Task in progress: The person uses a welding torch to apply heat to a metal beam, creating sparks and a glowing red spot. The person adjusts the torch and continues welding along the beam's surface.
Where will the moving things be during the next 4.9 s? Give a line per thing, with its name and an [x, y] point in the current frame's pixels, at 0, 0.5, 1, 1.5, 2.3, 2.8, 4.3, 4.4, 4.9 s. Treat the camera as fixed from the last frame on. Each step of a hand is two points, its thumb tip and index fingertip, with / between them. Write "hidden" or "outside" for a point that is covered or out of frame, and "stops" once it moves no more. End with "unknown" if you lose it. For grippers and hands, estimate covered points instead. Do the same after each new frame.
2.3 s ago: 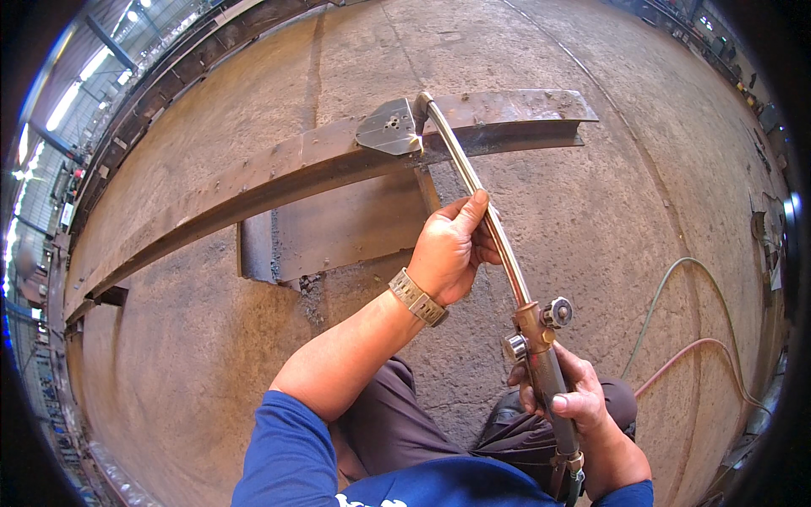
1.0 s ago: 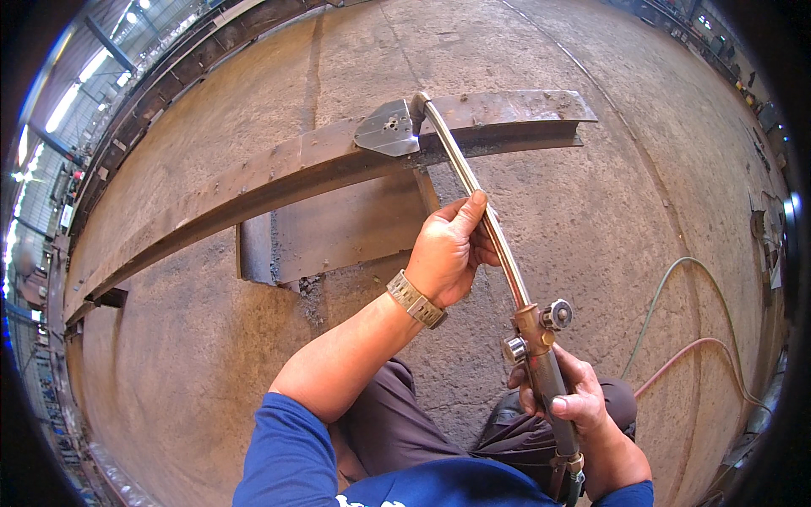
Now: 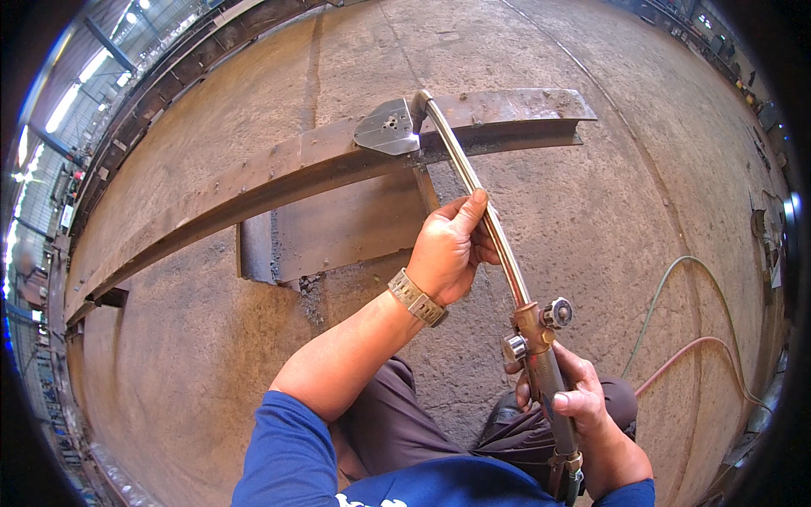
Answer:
gas cutting torch: [518, 285] [521, 285] [524, 283] [529, 286] [544, 295] [568, 288] [562, 284] stops
left hand: [477, 192]/[490, 211] [481, 193]/[492, 212] [487, 190]/[499, 212] [495, 192]/[504, 209] [514, 208]/[519, 229] [552, 369]/[566, 321] [555, 362]/[570, 337] stops
right hand: [561, 402]/[527, 333] [564, 398]/[525, 338] [567, 399]/[527, 337] [566, 401]/[534, 337] [567, 397]/[542, 327] [584, 390]/[558, 328] [580, 389]/[557, 334] stops

